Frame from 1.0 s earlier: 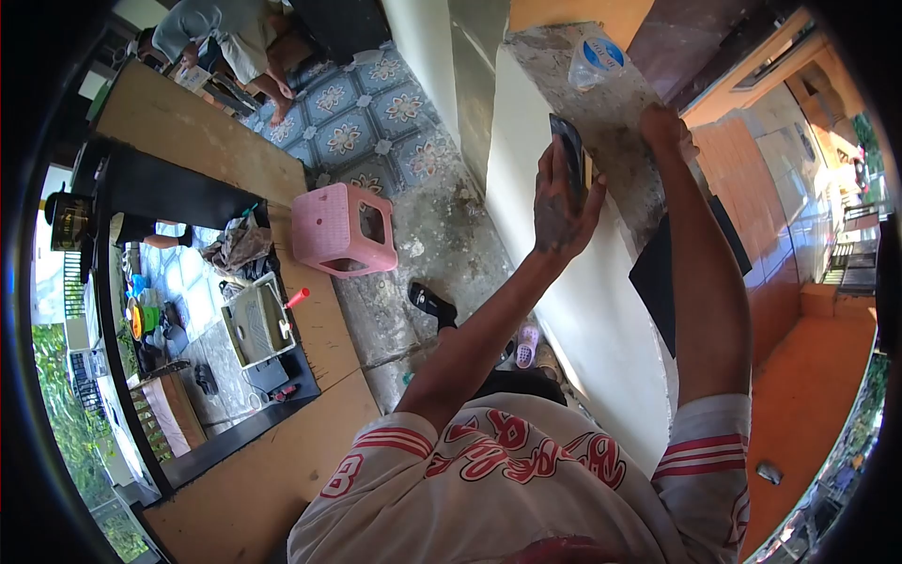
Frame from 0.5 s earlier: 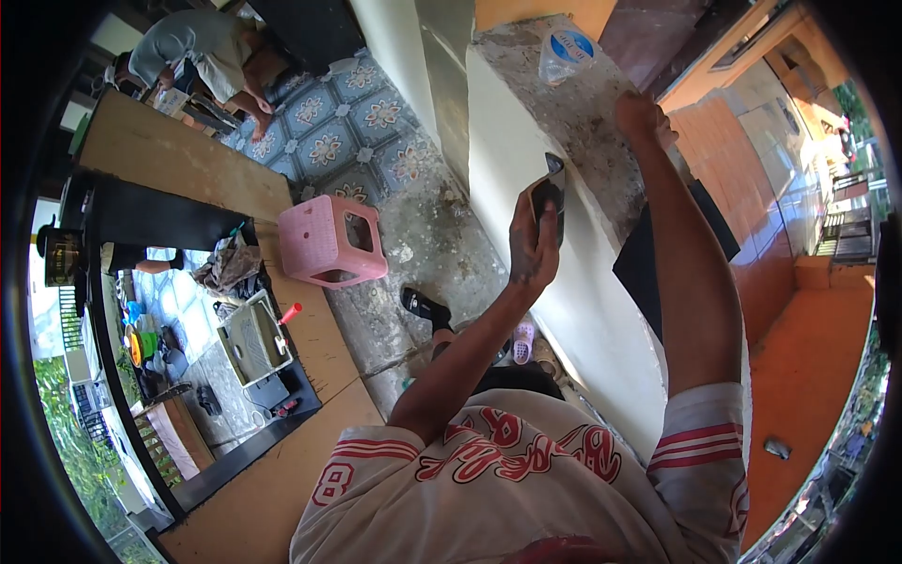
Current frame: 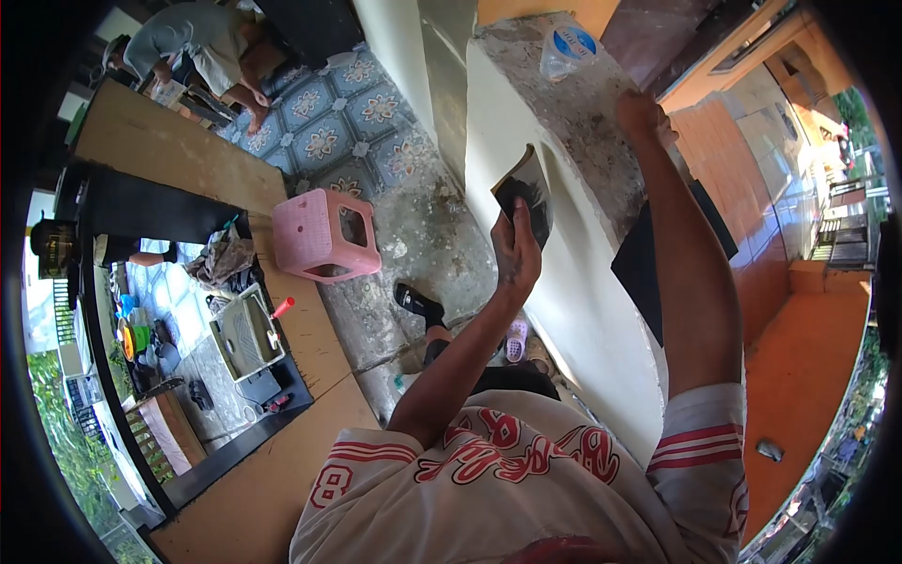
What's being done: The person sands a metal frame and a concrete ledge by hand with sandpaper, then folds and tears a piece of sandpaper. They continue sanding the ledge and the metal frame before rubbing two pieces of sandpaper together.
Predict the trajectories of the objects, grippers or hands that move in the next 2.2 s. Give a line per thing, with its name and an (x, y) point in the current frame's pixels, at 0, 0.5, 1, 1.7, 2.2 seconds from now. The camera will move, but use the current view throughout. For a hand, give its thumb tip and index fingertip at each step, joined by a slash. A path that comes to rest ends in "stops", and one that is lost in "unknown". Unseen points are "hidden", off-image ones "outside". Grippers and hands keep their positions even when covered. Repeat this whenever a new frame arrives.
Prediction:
folded dark sandpaper piece: (523, 195) (557, 182) (536, 138) (548, 165) (504, 185)
left hand: (518, 198)/(530, 199) (569, 207)/(554, 173) (556, 177)/(533, 133) (556, 199)/(539, 159) (496, 167)/(506, 174)

